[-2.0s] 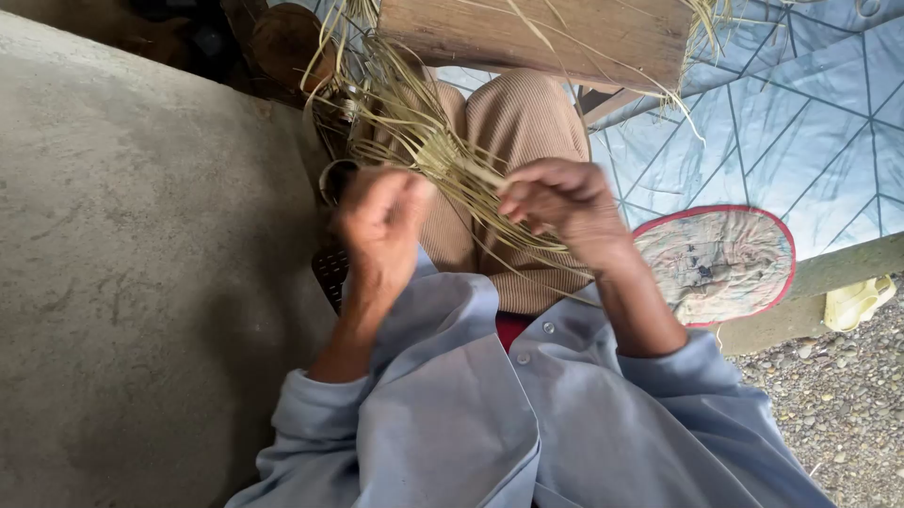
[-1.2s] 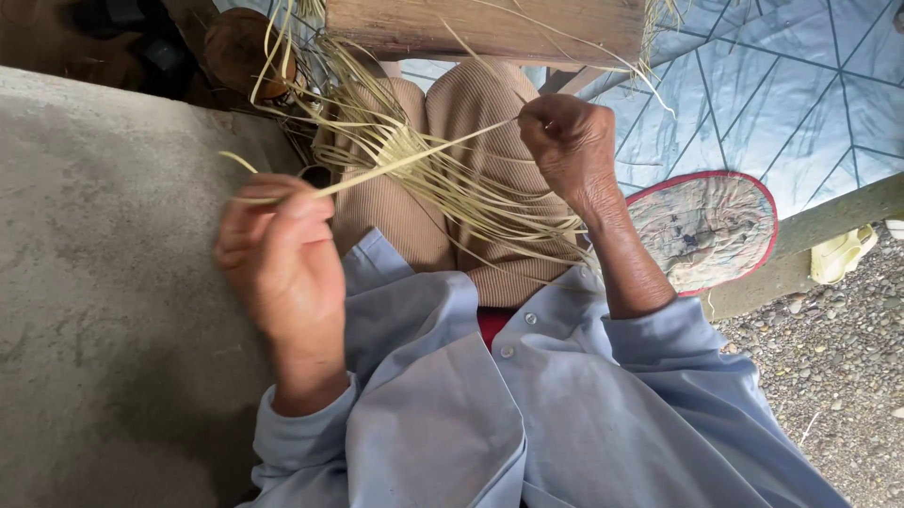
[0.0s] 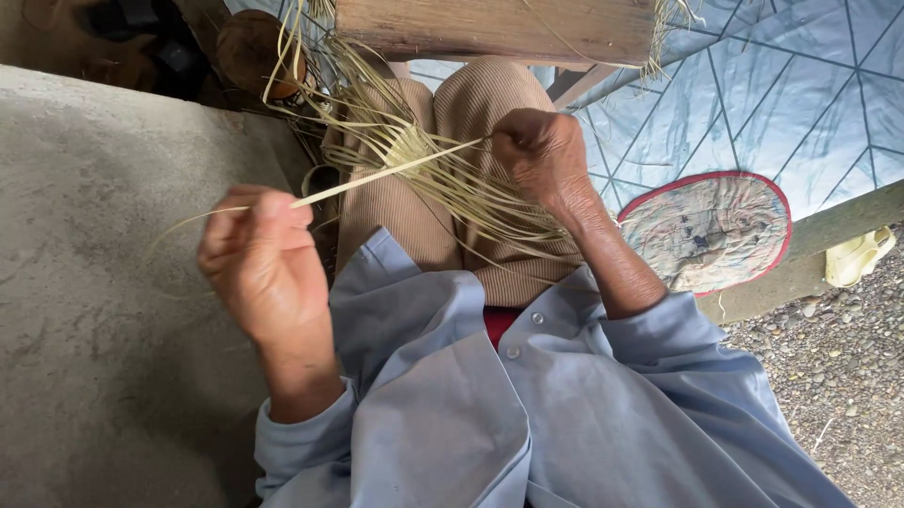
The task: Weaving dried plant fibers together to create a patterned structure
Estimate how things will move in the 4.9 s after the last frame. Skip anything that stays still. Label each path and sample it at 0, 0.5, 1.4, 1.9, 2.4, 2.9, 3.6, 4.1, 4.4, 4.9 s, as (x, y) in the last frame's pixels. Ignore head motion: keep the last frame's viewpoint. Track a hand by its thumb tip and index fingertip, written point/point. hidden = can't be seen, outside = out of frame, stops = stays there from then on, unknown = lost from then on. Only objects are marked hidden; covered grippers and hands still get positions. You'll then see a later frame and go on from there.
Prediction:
single long dried fiber strip: (388, 171) (414, 175) (334, 199) (504, 153) (429, 185) (462, 86) (342, 158) (347, 128) (419, 159) (437, 121)
left hand: (281, 196)/(277, 214) (402, 199)/(411, 185) (450, 202)/(448, 202) (337, 189)/(350, 180) (386, 203)/(389, 203) (426, 209)/(432, 199) (226, 84)/(231, 119) (235, 72)/(138, 68) (411, 159)/(416, 146) (380, 174)/(378, 180)
right hand: (497, 139)/(492, 137) (470, 191)/(464, 199) (462, 209)/(451, 215) (680, 149)/(695, 158) (488, 182)/(453, 154) (422, 221)/(419, 217) (572, 279)/(568, 276) (630, 229)/(633, 217) (432, 164)/(422, 166) (532, 50)/(538, 53)

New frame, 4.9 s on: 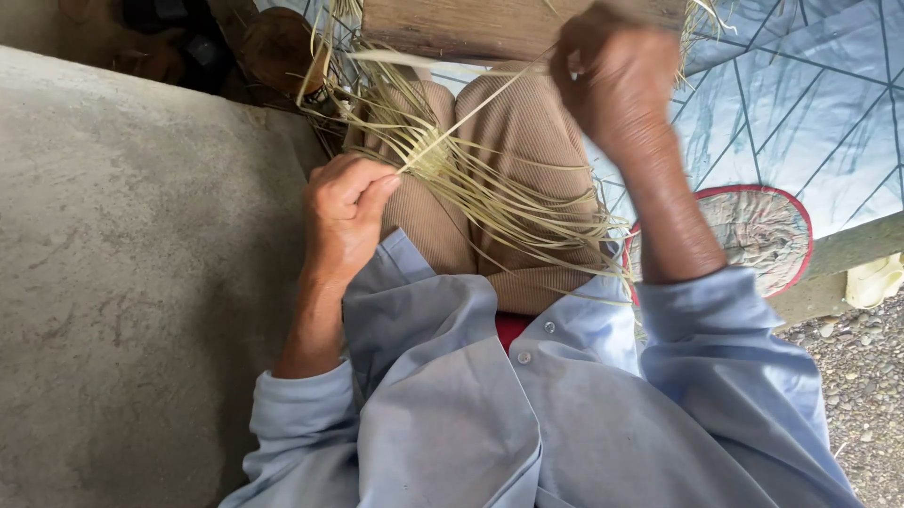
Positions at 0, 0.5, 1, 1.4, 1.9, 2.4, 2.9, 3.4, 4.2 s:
woven fiber piece with long loose ends: (428, 152) (431, 156) (418, 176) (416, 170) (415, 169) (418, 169) (415, 168) (418, 168) (425, 175)
single long dried fiber strip: (459, 123) (467, 90) (461, 104) (459, 103) (462, 96) (466, 91) (465, 92) (468, 90) (479, 82)
left hand: (401, 173)/(399, 178) (403, 162)/(400, 155) (388, 180)/(386, 177) (385, 180)/(383, 176) (388, 177)/(386, 173) (387, 175)/(384, 171) (386, 173)/(383, 171) (387, 173)/(384, 172) (393, 178)/(393, 177)
right hand: (558, 54)/(564, 58) (458, 182)/(474, 133) (461, 206)/(450, 182) (468, 184)/(455, 173) (448, 197)/(434, 150) (429, 151)/(429, 152) (436, 177)/(442, 163) (438, 187)/(436, 151) (434, 150)/(423, 152)

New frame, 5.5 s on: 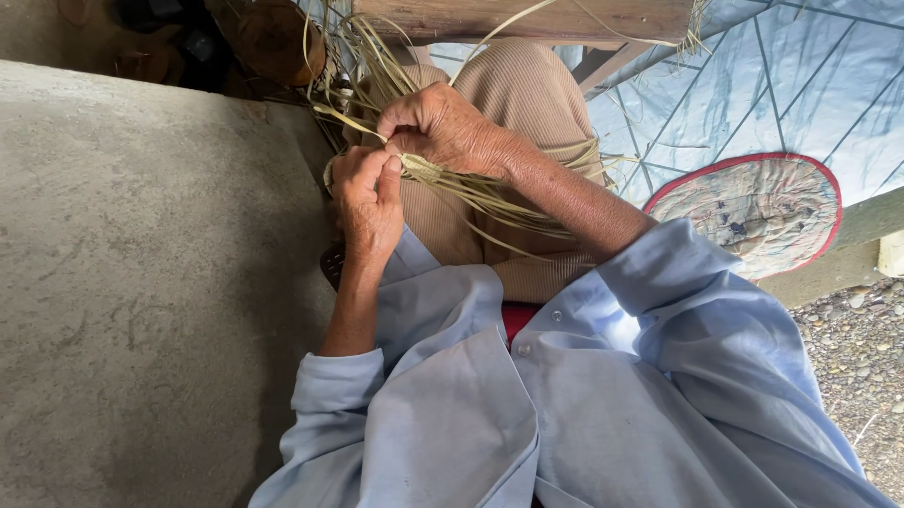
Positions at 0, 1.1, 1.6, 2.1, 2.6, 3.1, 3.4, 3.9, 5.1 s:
single long dried fiber strip: (472, 54) (466, 61) (469, 63) (484, 41) (483, 42) (482, 33) (492, 34) (472, 51) (483, 41)
left hand: (393, 160)/(397, 157) (403, 154)/(403, 154) (400, 154)/(401, 158) (397, 171)/(405, 187) (409, 160)/(410, 164) (402, 157)/(406, 166) (410, 157)/(405, 170) (419, 157)/(414, 160) (414, 156)/(410, 167)
right hand: (388, 143)/(384, 149) (422, 165)/(438, 165) (411, 169)/(409, 166) (394, 131)/(377, 124) (412, 144)/(426, 140) (413, 174)/(454, 152) (412, 149)/(408, 131) (431, 168)/(451, 167) (413, 135)/(417, 151)

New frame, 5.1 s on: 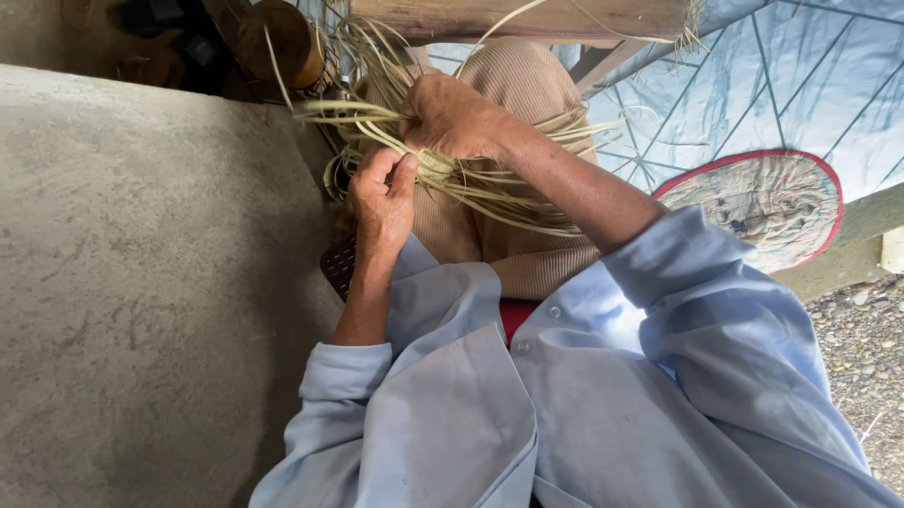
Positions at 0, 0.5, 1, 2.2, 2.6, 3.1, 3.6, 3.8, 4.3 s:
woven fiber piece with long loose ends: (432, 167) (428, 177) (427, 171) (432, 168) (434, 169) (428, 177) (434, 185) (437, 181) (431, 177)
left hand: (411, 157)/(408, 168) (407, 161)/(410, 169) (413, 154)/(408, 165) (412, 156)/(411, 155) (416, 157)/(408, 173) (407, 152)/(388, 186) (420, 157)/(405, 171) (424, 153)/(410, 167) (416, 151)/(402, 169)
right hand: (411, 137)/(414, 152) (406, 180)/(452, 146) (438, 171)/(453, 158) (405, 145)/(412, 149) (411, 149)/(404, 148) (420, 166)/(450, 148) (388, 186)/(394, 183) (411, 146)/(414, 136) (436, 160)/(447, 159)

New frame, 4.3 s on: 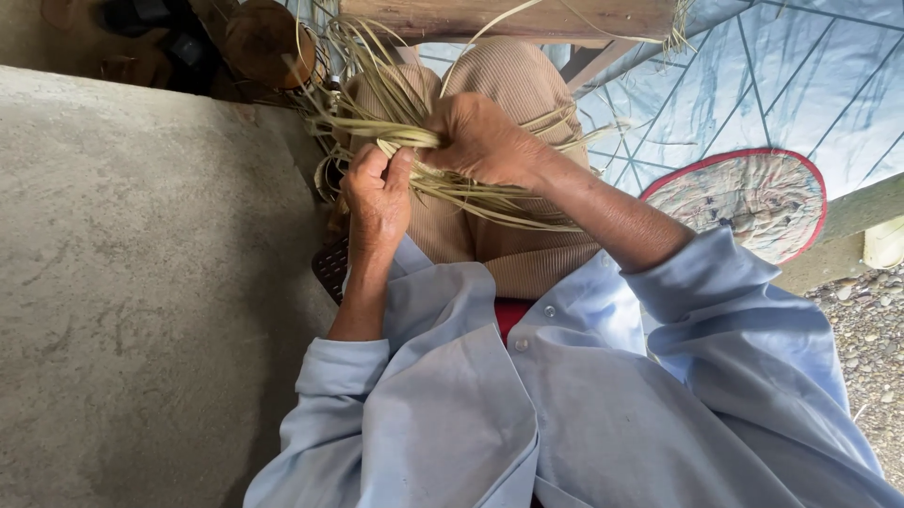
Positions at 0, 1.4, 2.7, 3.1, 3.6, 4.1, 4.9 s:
single long dried fiber strip: (469, 45) (474, 45) (471, 48) (471, 53) (472, 51) (487, 40) (482, 41)
left hand: (407, 149)/(393, 167) (412, 157)/(402, 124) (409, 148)/(405, 161) (410, 149)/(409, 152) (414, 151)/(407, 156) (407, 155)/(410, 142) (412, 156)/(404, 160)
right hand: (427, 158)/(438, 157) (393, 151)/(386, 146) (417, 184)/(411, 163) (433, 153)/(455, 160) (407, 174)/(407, 163) (407, 131)/(421, 147) (406, 163)/(450, 133)

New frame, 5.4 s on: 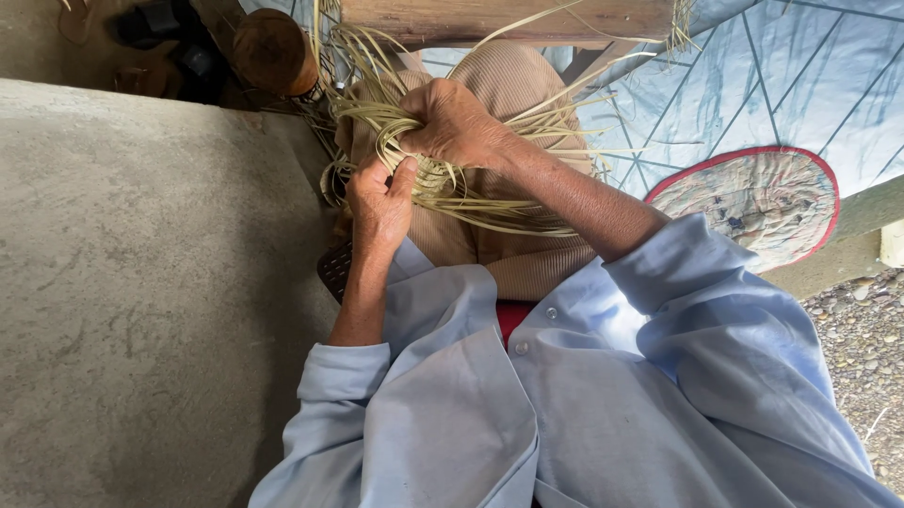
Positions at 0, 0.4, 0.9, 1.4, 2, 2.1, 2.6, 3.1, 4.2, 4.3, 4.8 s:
woven fiber piece with long loose ends: (431, 175) (432, 177) (430, 186) (423, 183) (429, 194) (431, 190) (423, 189) (419, 189) (422, 212) (425, 194) (425, 192)
single long dried fiber strip: (480, 44) (479, 42) (477, 47) (477, 48) (473, 48) (468, 54) (458, 64) (458, 64) (468, 131) (469, 128) (456, 36)
left hand: (411, 160)/(406, 160) (411, 163)/(409, 154) (409, 160)/(418, 149) (412, 160)/(409, 172) (411, 160)/(402, 178) (411, 160)/(403, 180) (222, 119)/(228, 119) (404, 150)/(397, 163) (412, 191)/(389, 215) (409, 183)/(388, 207) (344, 103)/(350, 99)
right hand: (412, 145)/(429, 140) (408, 153)/(420, 152) (418, 174)/(407, 166) (417, 169)/(407, 171) (431, 179)/(451, 166) (439, 215)/(475, 189) (465, 209)/(472, 208) (470, 203)/(465, 191) (430, 241)/(448, 241) (437, 226)/(448, 225) (448, 214)/(470, 217)

